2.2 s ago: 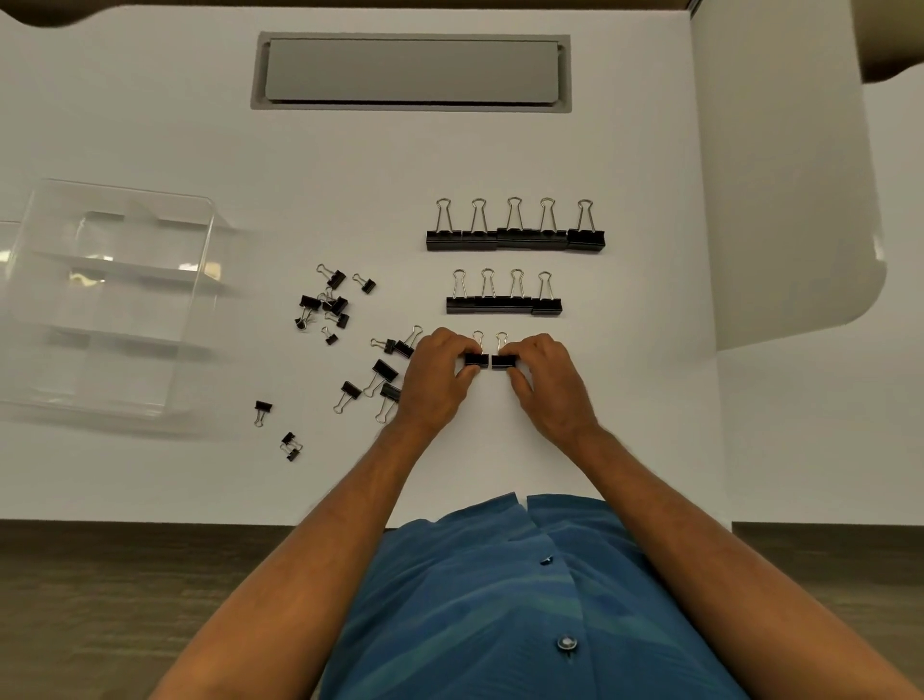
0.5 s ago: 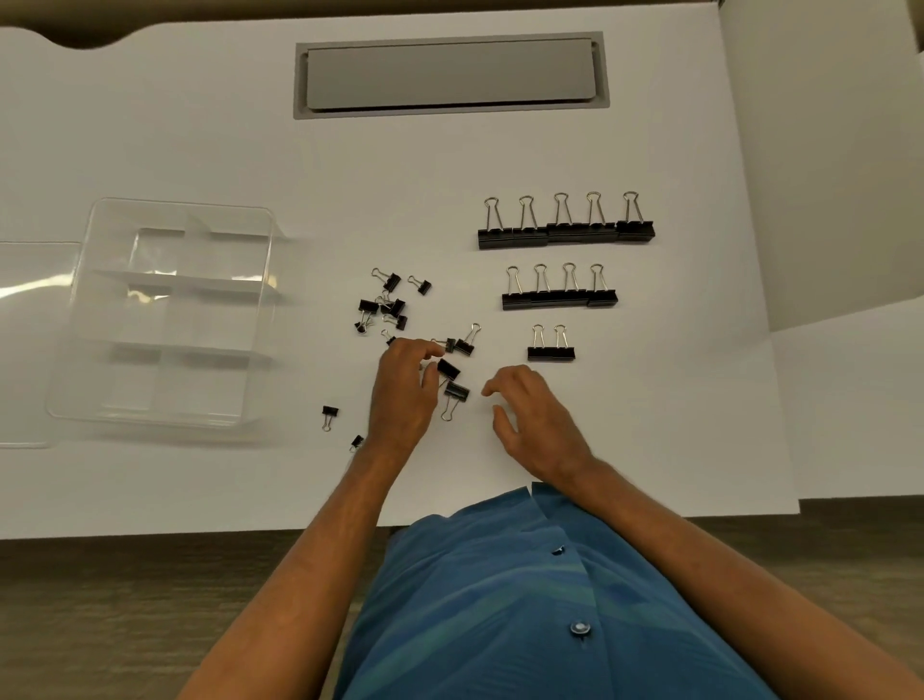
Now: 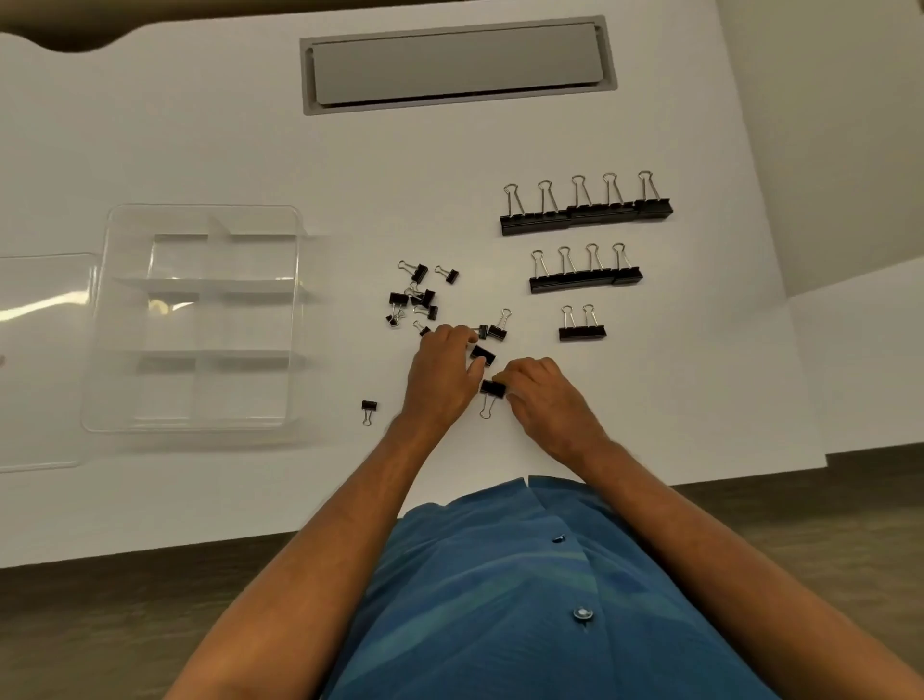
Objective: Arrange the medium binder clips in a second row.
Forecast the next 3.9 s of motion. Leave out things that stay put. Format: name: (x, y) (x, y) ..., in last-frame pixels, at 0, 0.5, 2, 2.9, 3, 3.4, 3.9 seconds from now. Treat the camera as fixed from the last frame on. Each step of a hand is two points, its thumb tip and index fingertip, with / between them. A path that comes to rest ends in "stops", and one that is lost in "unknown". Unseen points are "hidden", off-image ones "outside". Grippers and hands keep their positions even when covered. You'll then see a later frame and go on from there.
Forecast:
medium black binder clip: (482, 355) (478, 354) (547, 332) (554, 337) (558, 338) (570, 337) (566, 337)
medium black binder clip: (492, 388) (496, 387) (624, 333) (615, 332) (618, 334) (627, 329) (633, 328)
left hand: (480, 358)/(473, 339) (485, 363)/(473, 341) (549, 346)/(555, 323) (564, 344)/(562, 325) (567, 344)/(565, 327) (579, 343)/(576, 326) (561, 348)/(557, 327)
right hand: (516, 395)/(499, 378) (512, 411)/(491, 389) (630, 310)/(640, 320) (613, 343)/(610, 323) (615, 344)/(613, 324) (626, 339)/(623, 320) (620, 338)/(626, 312)

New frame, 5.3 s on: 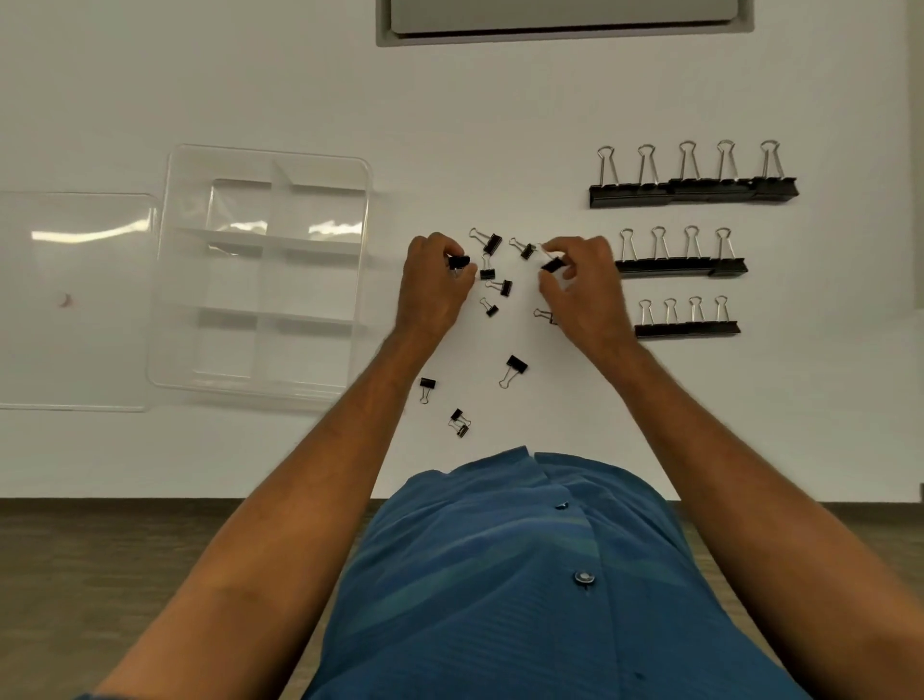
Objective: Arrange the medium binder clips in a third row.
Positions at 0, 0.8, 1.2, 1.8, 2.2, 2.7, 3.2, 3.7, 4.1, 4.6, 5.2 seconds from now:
medium black binder clip: hidden (584, 323) (580, 327) (596, 385) (669, 398) (675, 388) (683, 389) stops
medium black binder clip: (492, 244) (492, 244) (490, 241) (527, 310) (619, 389) (653, 386) (661, 386) (668, 390) stops
medium black binder clip: (458, 261) hidden hidden hidden hidden hidden hidden (623, 380) (617, 382) (631, 388) (638, 385)
medium black binder clip: (553, 264) hidden hidden hidden hidden (689, 379) (713, 379) (722, 381) (722, 384) (712, 386) (703, 388)
left hand: (472, 264)/(459, 258) (458, 234)/(476, 233) (487, 248)/(488, 239) (533, 318)/(540, 310) (623, 394)/(629, 386) (659, 390)/(661, 380) (670, 384)/(670, 373) (618, 377)/(626, 371) (626, 397)/(627, 373) (660, 402)/(631, 378) (656, 400)/(654, 375)
right hand: (550, 276)/(553, 251) (577, 329)/(575, 300) (572, 335)/(575, 319) (594, 396)/(594, 382) (669, 407)/(665, 390) (682, 395)/(678, 376) (709, 397)/(707, 369) (724, 393)/(724, 379) (721, 397)/(720, 378) (712, 398)/(710, 379) (696, 401)/(696, 377)

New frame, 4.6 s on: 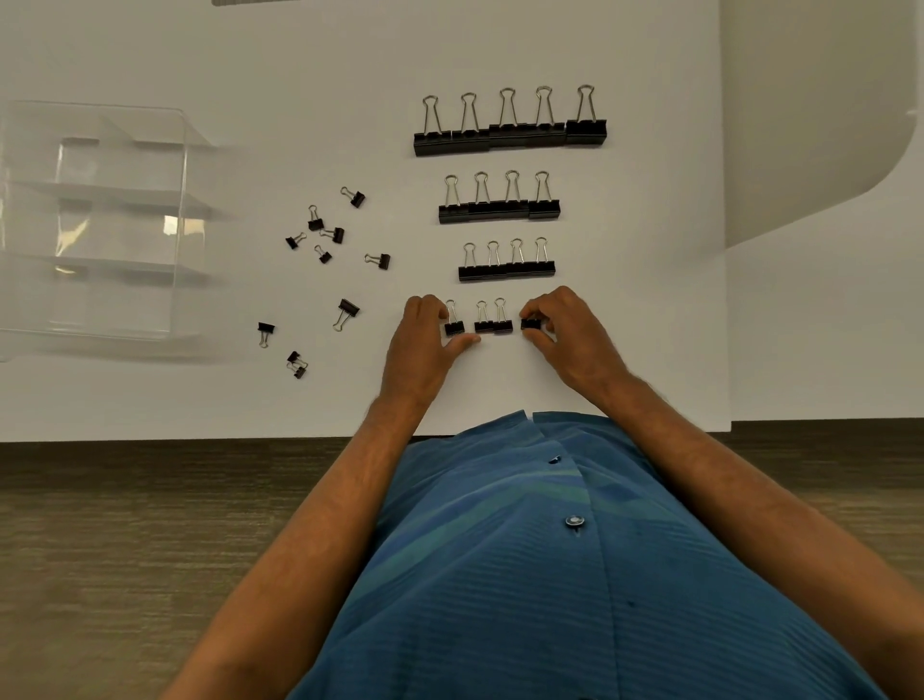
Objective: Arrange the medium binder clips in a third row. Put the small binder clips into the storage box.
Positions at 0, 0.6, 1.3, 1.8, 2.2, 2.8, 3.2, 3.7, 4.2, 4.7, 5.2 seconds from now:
medium black binder clip: (455, 328) (468, 326) (484, 325) stops
medium black binder clip: (348, 307) (348, 307) (348, 307) (348, 307) (348, 307) (363, 308) (437, 321) (456, 321) stops
left hand: (473, 338)/(449, 317) (477, 338)/(475, 314) (492, 334)/(489, 316) (492, 333)/(488, 316) (463, 335)/(461, 314) (359, 320)/(363, 302) (419, 329)/(440, 311) (455, 331)/(458, 313) (472, 335)/(470, 316) (474, 334)/(470, 313) (368, 308)/(369, 293)
right hand: (528, 334)/(526, 316) (513, 338)/(513, 315) (527, 334)/(526, 314) (527, 333)/(527, 312) (517, 333)/(521, 310) (502, 330)/(503, 306) (531, 339)/(529, 302) (542, 335)/(534, 308) (529, 335)/(531, 310) (525, 336)/(528, 310) (452, 308)/(444, 289)

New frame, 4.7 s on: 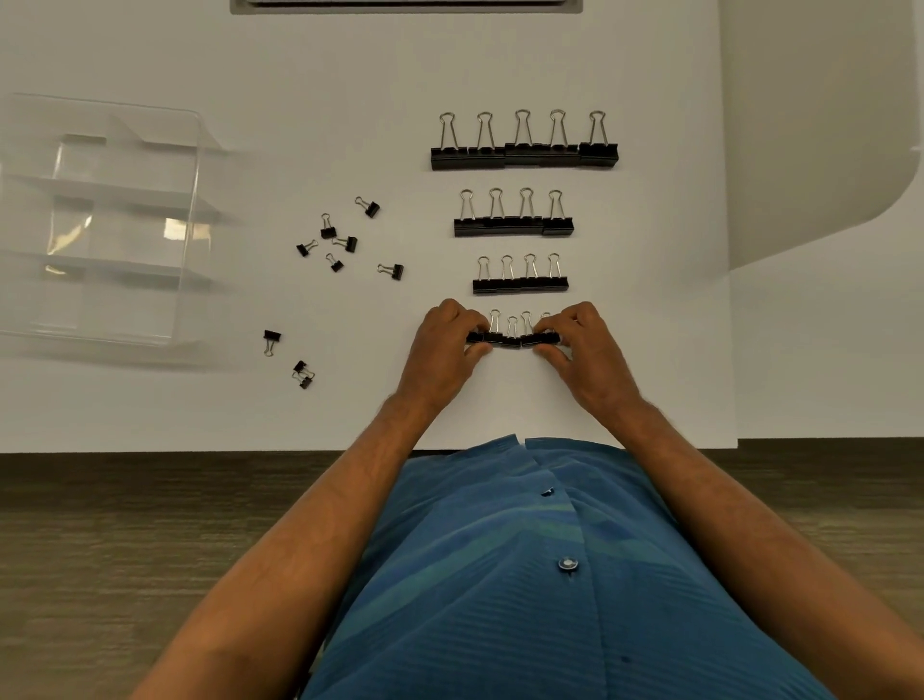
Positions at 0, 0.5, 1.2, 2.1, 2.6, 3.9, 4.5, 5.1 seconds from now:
small black binder clip: (372, 209) (372, 209) (372, 209) (371, 216) (393, 260) (357, 316) hidden hidden
pair of tiny black binder clips: (303, 374) (303, 374) (303, 374) (303, 374) (303, 374) (303, 374) (303, 374) (311, 324)
left hand: (488, 347)/(484, 326) (383, 317)/(384, 303) (322, 233)/(321, 213) (336, 244)/(344, 244) (333, 239)/(347, 234) (272, 340)/(259, 331) (273, 333)/(266, 323) (273, 332)/(267, 324)
right hand: (539, 350)/(541, 324) (471, 319)/(464, 300) (399, 276)/(395, 253) (372, 225)/(359, 214) (388, 267)/(388, 254) (351, 326)/(344, 314) (335, 353)/(328, 330) (322, 322)/(310, 317)

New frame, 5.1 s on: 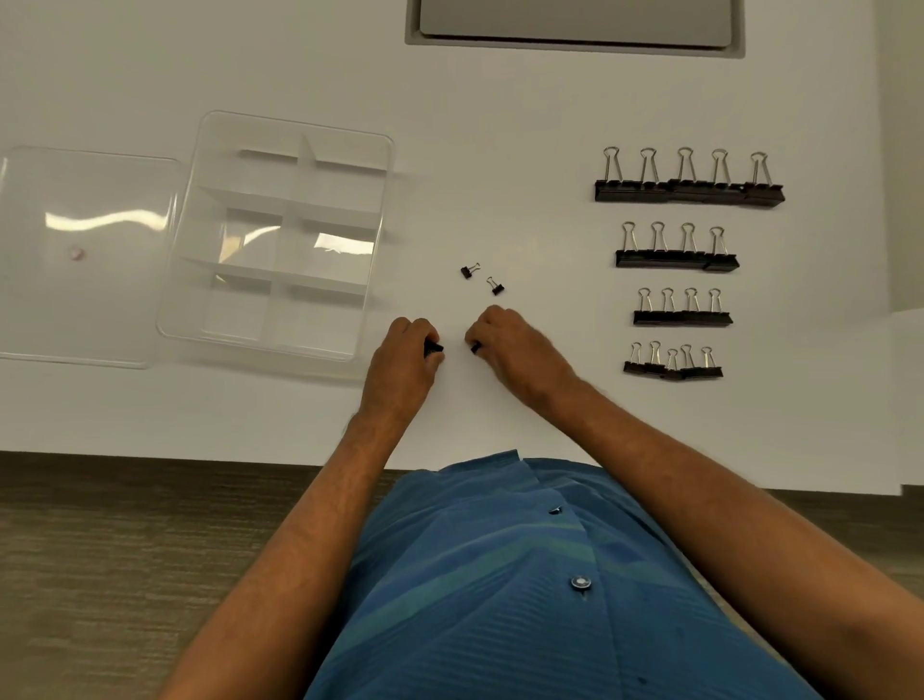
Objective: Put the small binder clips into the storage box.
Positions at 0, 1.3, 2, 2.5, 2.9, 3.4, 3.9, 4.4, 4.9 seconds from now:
small black binder clip: (432, 346) (519, 342) hidden hidden hidden hidden hidden hidden hidden
pair of tiny black binder clips: (475, 346) (494, 263) (489, 265) (500, 263) hidden hidden hidden hidden hidden
tiny black binder clip: (498, 289) (498, 289) (498, 242) hidden hidden hidden hidden hidden hidden
left hand: (440, 352)/(432, 344) (524, 353)/(530, 337) (486, 275)/(483, 245) (485, 269)/(485, 256) (481, 271)/(483, 273) (480, 270)/(486, 264) (470, 279)/(476, 276) (460, 290)/(476, 286) (440, 251)/(452, 242)
right hand: (487, 345)/(476, 340) (546, 352)/(538, 326) (499, 277)/(492, 237) (497, 272)/(492, 250) (508, 271)/(506, 268) (535, 279)/(527, 272) (537, 281)/(524, 285) (540, 276)/(523, 274) (481, 221)/(471, 203)

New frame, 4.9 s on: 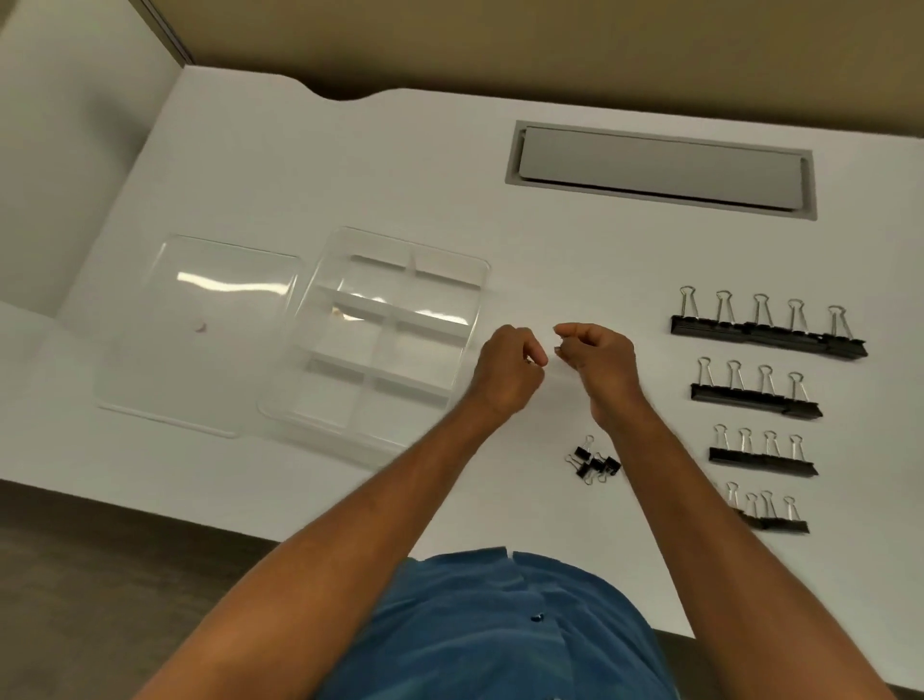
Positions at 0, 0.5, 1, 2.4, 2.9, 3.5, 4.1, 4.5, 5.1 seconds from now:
left hand: (525, 370)/(539, 364) (417, 302)/(432, 295) (444, 298)/(452, 292) (584, 465)/(587, 453) (570, 463)/(581, 452) (544, 440)/(556, 431) (519, 415)/(532, 406) (501, 398)/(516, 390) (501, 401)/(516, 392)
right hand: (566, 345)/(558, 330) (471, 295)/(452, 291) (508, 292)/(490, 283) (613, 471)/(602, 456) (603, 477)/(595, 452) (605, 475)/(607, 466) (603, 443)/(599, 432) (622, 437)/(629, 418) (592, 437)/(604, 433)

